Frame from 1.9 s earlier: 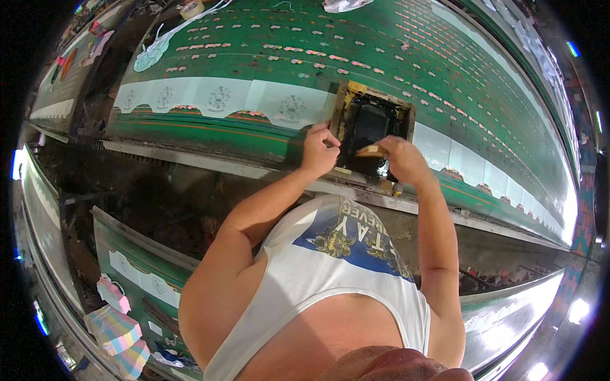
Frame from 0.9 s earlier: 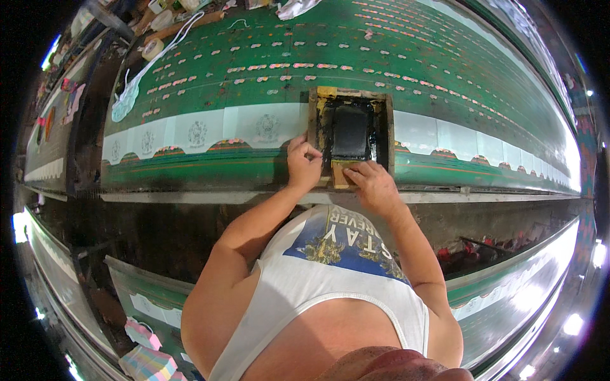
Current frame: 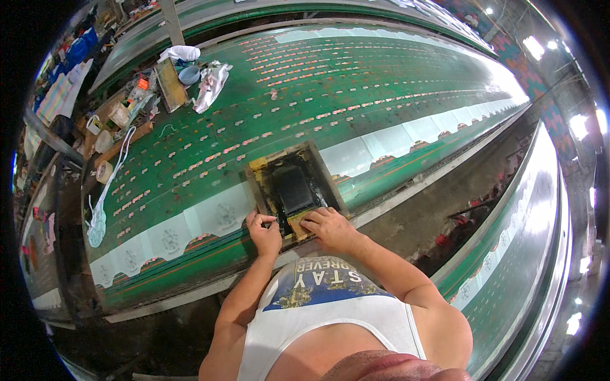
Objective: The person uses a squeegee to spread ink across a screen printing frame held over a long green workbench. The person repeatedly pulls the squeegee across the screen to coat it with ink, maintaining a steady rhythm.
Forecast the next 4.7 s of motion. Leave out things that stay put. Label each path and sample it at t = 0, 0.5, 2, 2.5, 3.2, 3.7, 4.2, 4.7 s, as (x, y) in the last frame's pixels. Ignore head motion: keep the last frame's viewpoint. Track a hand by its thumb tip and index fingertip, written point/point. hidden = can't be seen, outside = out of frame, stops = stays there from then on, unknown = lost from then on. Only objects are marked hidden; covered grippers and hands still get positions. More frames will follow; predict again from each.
wooden screen printing frame: (295, 191) (295, 192) (352, 165) (343, 173) (345, 170) (347, 169) (366, 155) (398, 137)
wooden squeegee: (306, 224) (309, 223) (363, 191) (330, 161) (342, 208) (344, 209) (351, 191) (351, 191)
left hand: (273, 223)/(271, 221) (272, 221)/(269, 218) (335, 194)/(334, 194) (321, 194)/(318, 190) (322, 192)/(320, 192) (329, 197)/(325, 185) (344, 187)/(343, 179) (381, 164)/(376, 154)
right hand: (317, 241)/(304, 224) (336, 214)/(335, 201) (382, 184)/(369, 181) (353, 158)/(339, 153) (372, 205)/(362, 195) (378, 208)/(373, 191) (404, 177)/(405, 162) (429, 156)/(422, 147)

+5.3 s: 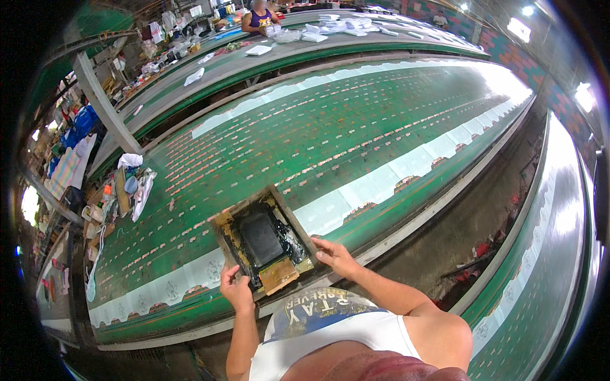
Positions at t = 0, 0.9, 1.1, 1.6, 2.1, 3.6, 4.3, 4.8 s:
wooden screen printing frame: (263, 242) (298, 225) (283, 231) (272, 247) (271, 248) (271, 250) (292, 237) (325, 220)
wooden squeegee: (278, 275) (278, 275) (278, 275) (278, 275) (305, 259) (294, 276) (313, 267) (313, 267)
left hand: (246, 278)/(237, 268) (277, 255)/(273, 247) (266, 261)/(262, 256) (258, 275)/(255, 271) (261, 274)/(257, 272) (258, 278)/(254, 271) (277, 268)/(274, 263) (310, 250)/(309, 245)
right hand: (316, 255)/(311, 238) (354, 246)/(352, 230) (338, 249)/(337, 234) (320, 261)/(316, 248) (293, 277)/(276, 273) (295, 283)/(278, 278) (340, 259)/(335, 248) (371, 240)/(363, 232)

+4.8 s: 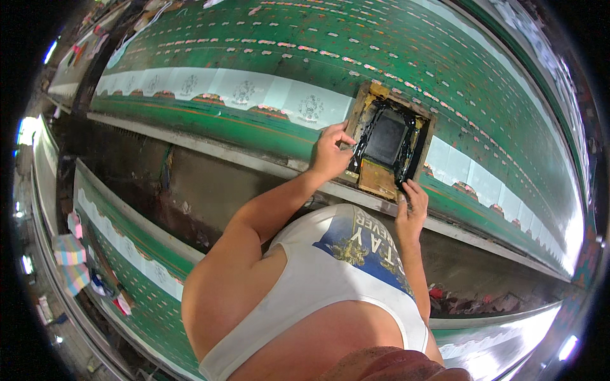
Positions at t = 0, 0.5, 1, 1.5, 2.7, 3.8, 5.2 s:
wooden screen printing frame: (386, 139) (389, 142) (387, 144) (386, 144) (438, 166) (443, 171) (457, 177)
wooden squeegee: (378, 178) (380, 177) (395, 135) (381, 162) (424, 200) (448, 164) (444, 210)
left hand: (347, 149)/(351, 144) (351, 151)/(352, 145) (352, 151)/(351, 149) (349, 154)/(350, 151) (404, 174)/(409, 170) (411, 177)/(413, 173) (425, 184)/(429, 183)
right hand: (401, 198)/(404, 184) (383, 192)/(377, 173) (406, 140)/(396, 132) (388, 173)/(379, 155) (446, 216)/(452, 206) (462, 173)/(455, 163) (462, 223)/(470, 213)

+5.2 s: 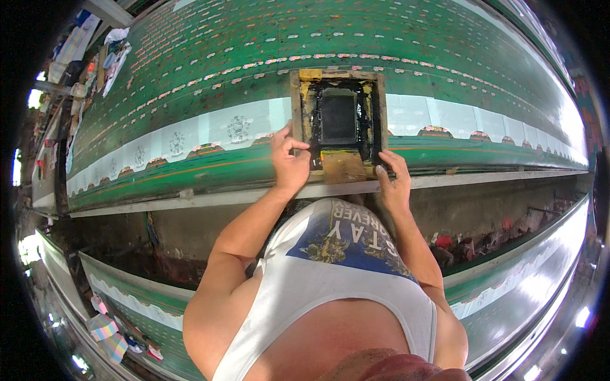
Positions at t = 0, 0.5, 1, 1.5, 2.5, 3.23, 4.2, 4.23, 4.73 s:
wooden screen printing frame: (339, 124) (400, 123) (401, 121) (402, 124) (402, 125) (449, 124) (453, 129) stops
wooden squeegee: (343, 167) (343, 167) (407, 159) (404, 110) (409, 164) (449, 160) (437, 145) (436, 142) (422, 100)
left hand: (306, 150)/(305, 148) (369, 144)/(371, 142) (371, 143)/(371, 139) (369, 133)/(368, 126) (373, 144)/(373, 130) (425, 144)/(430, 136) (429, 140)/(429, 133) (429, 138)/(428, 132) (425, 135)/(423, 126)
right hand: (378, 170)/(382, 155) (433, 169)/(434, 156) (414, 173)/(410, 158) (416, 113)/(405, 107) (414, 176)/(408, 161) (469, 170)/(472, 159) (474, 152)/(467, 147) (474, 148)/(467, 143) (465, 110)/(455, 101)

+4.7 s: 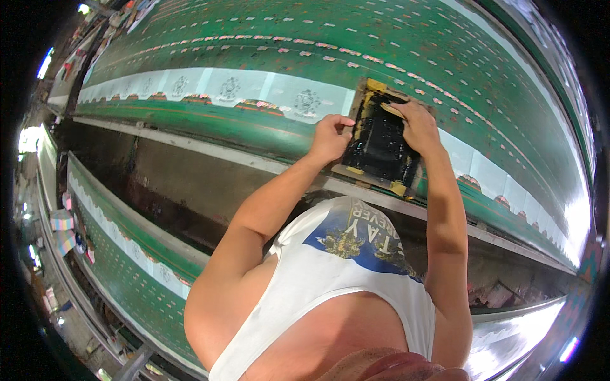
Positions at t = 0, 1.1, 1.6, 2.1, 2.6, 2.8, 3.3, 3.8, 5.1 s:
wooden screen printing frame: (383, 137) (386, 138) (428, 150) (452, 162) (448, 160) (447, 160) (448, 164) (446, 164) (484, 181)
wooden squeegee: (396, 110) (378, 179) (378, 179) (378, 179) (409, 179) (418, 172) (435, 130) (431, 162) (481, 216)
left hand: (348, 135)/(349, 124) (347, 148)/(354, 134) (389, 161)/(396, 153) (413, 172)/(420, 164) (414, 171)/(417, 164) (415, 169)/(417, 162) (416, 164)/(420, 159) (415, 166)/(419, 159) (456, 187)/(463, 182)
right hand: (406, 119)/(394, 105) (405, 192)/(413, 179) (439, 206)/(446, 193) (457, 215)/(461, 203) (446, 207)/(443, 193) (457, 191)/(451, 181) (465, 150)/(460, 134) (461, 179)/(451, 163) (485, 226)/(490, 217)

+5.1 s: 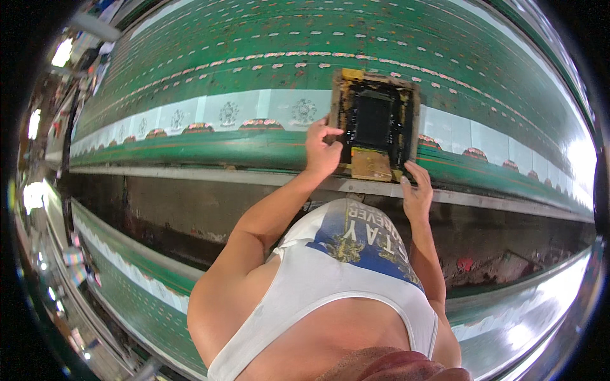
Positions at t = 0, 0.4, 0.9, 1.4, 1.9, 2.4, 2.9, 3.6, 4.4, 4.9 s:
wooden screen printing frame: (375, 123) (386, 125) (387, 127) (385, 128) (386, 127) (391, 129) (447, 138) stops
wooden squeegee: (372, 165) (372, 165) (390, 139) (391, 109) (382, 164) (388, 169) (388, 169) (451, 176) (454, 123) (451, 168)
left hand: (336, 142)/(339, 133) (348, 144)/(350, 134) (350, 139)/(350, 129) (350, 136)/(349, 126) (351, 138)/(351, 128) (353, 146)/(356, 135) (414, 155)/(420, 145) (421, 156)/(423, 145) (418, 148)/(419, 139) (419, 148)/(419, 139)
right hand: (403, 180)/(406, 166) (396, 186)/(394, 169) (405, 142)/(396, 134) (405, 116)/(391, 105) (394, 176)/(382, 160) (420, 175)/(424, 162) (467, 186)/(469, 174) (459, 187)/(453, 174) (465, 129)/(453, 119) (462, 178)/(453, 165)

